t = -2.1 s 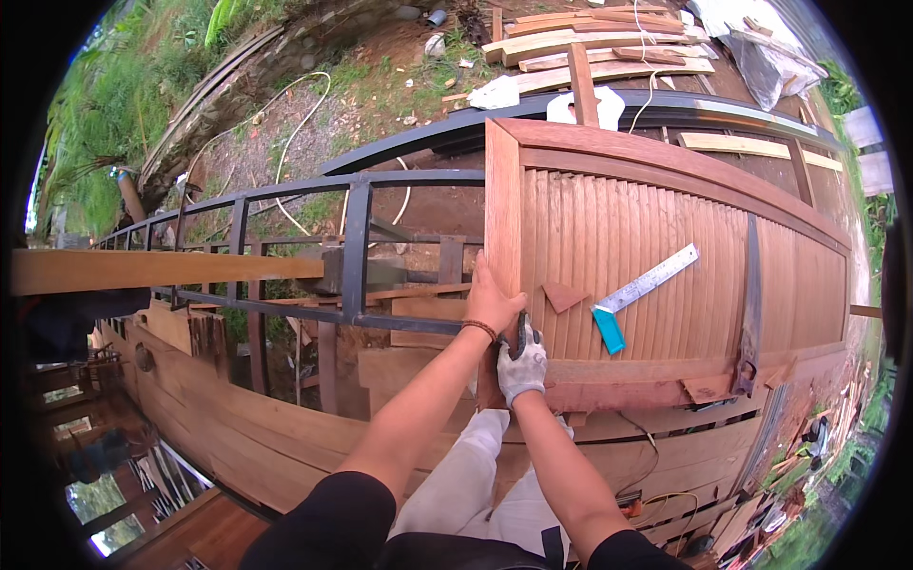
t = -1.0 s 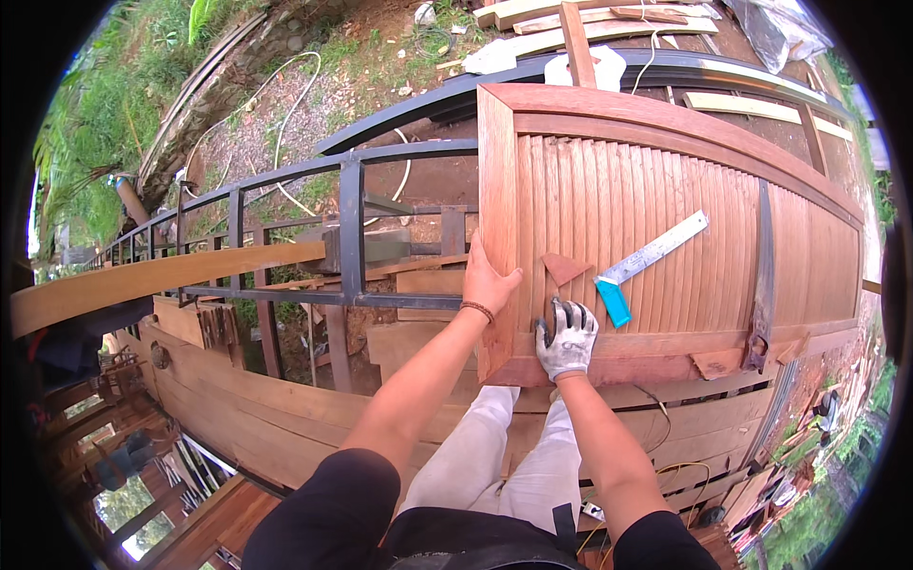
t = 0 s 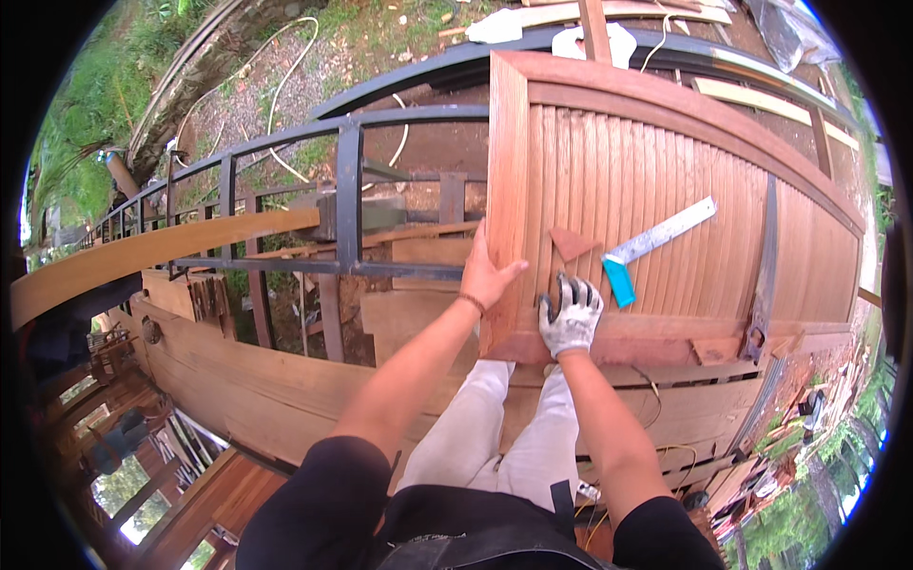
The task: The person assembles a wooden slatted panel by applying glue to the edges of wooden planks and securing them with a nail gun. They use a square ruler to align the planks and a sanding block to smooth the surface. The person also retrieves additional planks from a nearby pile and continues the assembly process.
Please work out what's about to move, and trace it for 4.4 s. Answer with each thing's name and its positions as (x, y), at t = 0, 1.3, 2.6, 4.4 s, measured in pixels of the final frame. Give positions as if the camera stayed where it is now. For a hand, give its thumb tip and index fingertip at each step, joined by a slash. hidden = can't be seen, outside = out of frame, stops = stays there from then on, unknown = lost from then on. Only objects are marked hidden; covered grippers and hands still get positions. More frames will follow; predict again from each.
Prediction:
mitered wooden trim plank: (506, 205) (516, 198) (514, 220) (522, 175)
steel try square with teal handle: (649, 241) (586, 176) (487, 206) (492, 61)
left hand: (525, 260)/(483, 217) (518, 300)/(493, 272) (523, 328)/(494, 312) (542, 233)/(500, 213)
right hand: (546, 300)/(562, 277) (614, 234)/(614, 194) (522, 202)/(518, 182) (523, 51)/(519, 32)

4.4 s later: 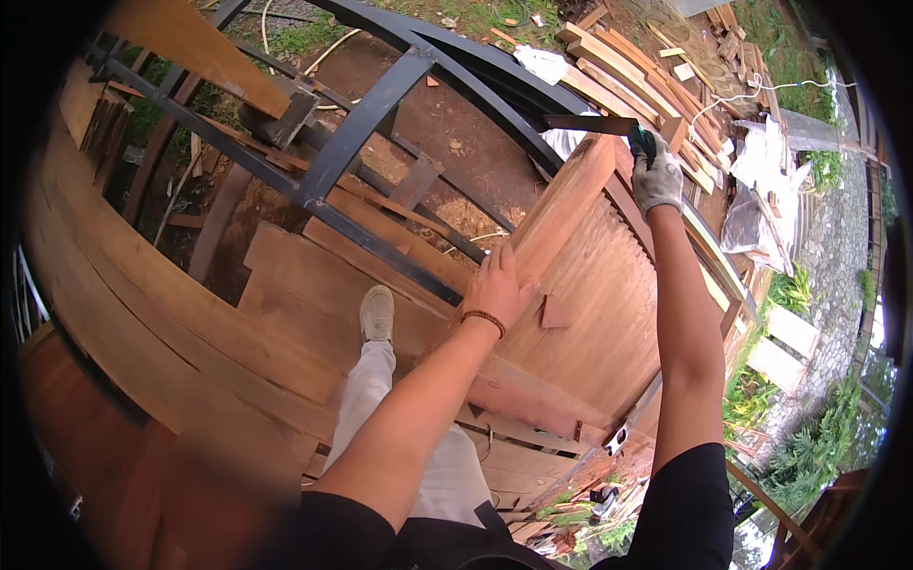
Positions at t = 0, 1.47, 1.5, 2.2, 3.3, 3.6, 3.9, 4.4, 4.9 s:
mitered wooden trim plank: (549, 225) (524, 242) stops
steel try square with teal handle: (605, 125) (674, 272) (668, 293) (521, 318) (508, 303) (511, 295) (515, 288) stops
left hand: (533, 284)/(503, 241) (516, 278)/(486, 235) (514, 277)/(484, 235) (514, 253)/(494, 218) stops
right hand: (637, 145)/(645, 129) (659, 313)/(663, 301) (650, 342)/(653, 329) (500, 377)/(516, 348) (543, 325)/(562, 310) (493, 315)/(503, 303) (501, 315)/(507, 295) (491, 325)/(518, 305) (486, 328)/(514, 307)

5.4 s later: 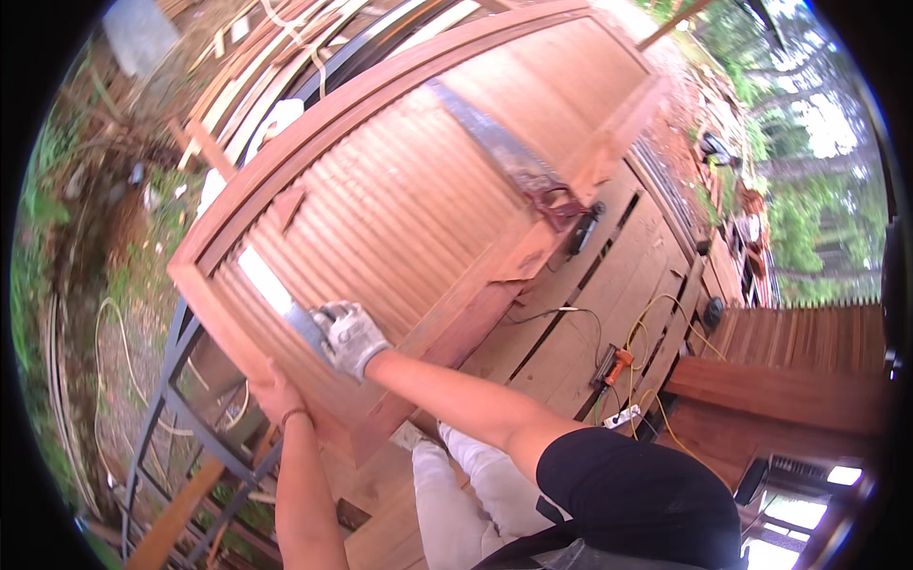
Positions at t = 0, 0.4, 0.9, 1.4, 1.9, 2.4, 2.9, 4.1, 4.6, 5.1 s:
mitered wooden trim plank: (254, 359) (245, 359) (243, 366) (243, 366) (243, 366) (243, 366) (243, 366) (253, 395) (303, 467) (306, 474)
glue bottle with green label and red nozzle: hidden hidden (522, 241) (522, 241) (522, 241) (526, 232) (579, 277) (399, 272) (162, 270) (160, 255)
left hand: (274, 357)/(257, 380) (260, 349)/(242, 373) (257, 398)/(245, 408) (458, 494)/(433, 496) (538, 460)/(506, 441) (512, 250)/(482, 232) (560, 302)/(535, 286) (303, 414)/(279, 417) (364, 502)/(341, 502) (364, 508)/(342, 506)
right hand: (326, 337)/(316, 309) (477, 451)/(481, 434) (462, 560)/(464, 562) (524, 510)/(519, 514) (569, 460)/(567, 461) (571, 433)/(571, 425) (576, 377)/(564, 374) (461, 292)/(470, 228) (171, 240)/(177, 192) (170, 227)/(172, 186)

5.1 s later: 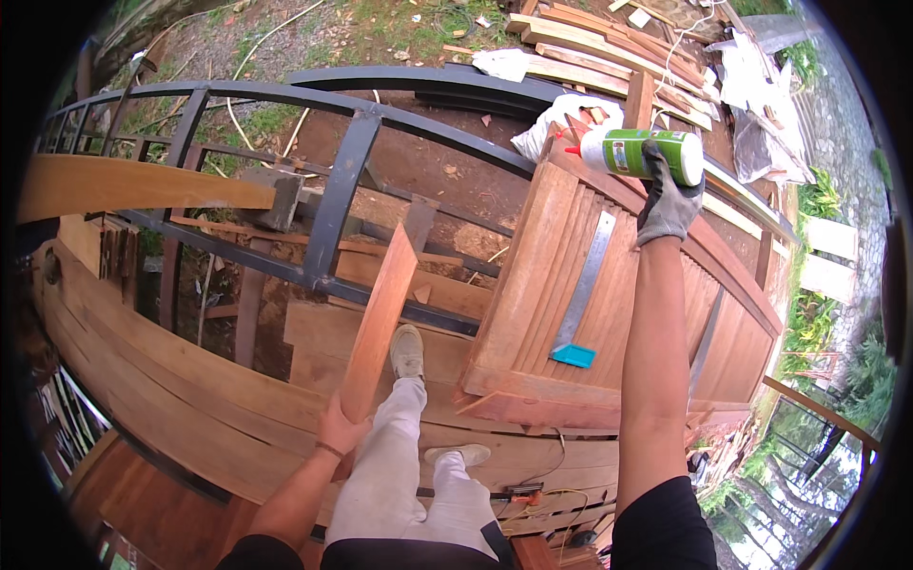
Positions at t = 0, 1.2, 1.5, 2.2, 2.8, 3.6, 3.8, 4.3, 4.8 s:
mitered wooden trim plank: (371, 345) (377, 351) (375, 369) (383, 398) (422, 426) (494, 412) (488, 395) (432, 424) (480, 408)
glue bottle with green label and red nozzle: (642, 154) (630, 218) (610, 280) (562, 414) (642, 484) (654, 561) (647, 567) (654, 564) (667, 569)
left hand: (371, 419)/(343, 390) (371, 428)/(347, 398) (377, 439)/(347, 408) (389, 461)/(358, 434) (416, 494)/(387, 452) (474, 434)/(474, 393) (474, 415)/(473, 375) (410, 439)/(415, 405) (454, 422)/(479, 372)
right hand: (655, 155)/(682, 147) (645, 221)/(672, 208) (625, 275)/(655, 258) (568, 390)/(602, 369) (663, 485)/(656, 456) outside/(669, 557) outside/(665, 565) outside/(669, 561) outside/(683, 566)

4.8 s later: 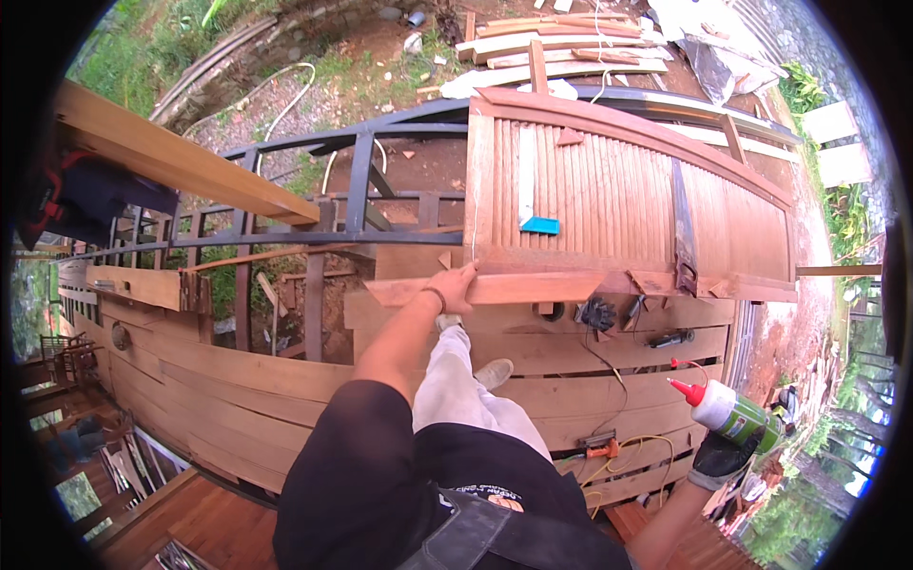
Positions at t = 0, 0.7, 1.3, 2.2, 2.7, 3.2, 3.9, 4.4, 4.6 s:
mitered wooden trim plank: (482, 289) (512, 329) (597, 395) (605, 392) (604, 387) (605, 388) (570, 210) (561, 230) (558, 232)
glue bottle with green label and red nozzle: (736, 416) (746, 404) (823, 430) (828, 444) (821, 453) (810, 472) (747, 503) (745, 510) (741, 513)
left hand: (466, 306)/(474, 263) (461, 382)/(469, 339) (522, 447)/(543, 398) (528, 444)/(550, 399) (532, 442)/(553, 395) (539, 442)/(558, 396) (578, 143)/(568, 172) (560, 150)/(561, 168) (556, 148)/(556, 171)
right hand: (758, 432)/(755, 410) (771, 426)/(773, 402) (831, 467)/(847, 447) (832, 480)/(845, 466) (824, 491)/(838, 471) (814, 508)/(834, 488) (748, 558)/(803, 477) (741, 559)/(802, 478) (739, 565)/(800, 481)

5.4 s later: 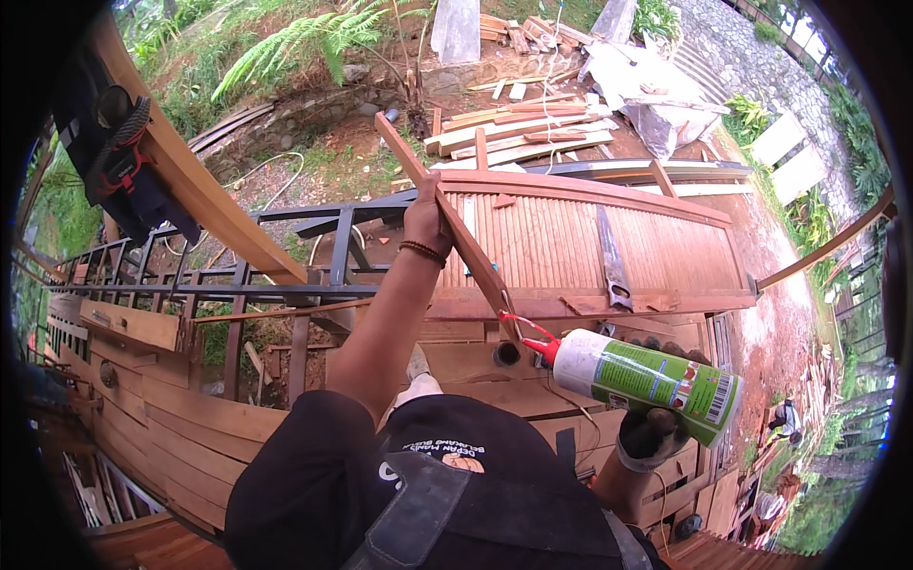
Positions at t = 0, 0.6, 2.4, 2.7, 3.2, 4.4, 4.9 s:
mitered wooden trim plank: (449, 217) (370, 210) (426, 246) stops
glue bottle with green label and red nozzle: (642, 380) (641, 357) (561, 314) (560, 311) (560, 313) (559, 308) (569, 283)
left hand: (434, 174)/(444, 188) (387, 200)/(367, 204) (438, 261)/(413, 254) (443, 257)/(417, 249) stops
right hand: (665, 417)/(697, 353) (664, 346)/(649, 336) (559, 320)/(556, 307) (560, 317)/(556, 304) (561, 319)/(556, 303) (557, 310)/(552, 301) (558, 288)/(555, 279)

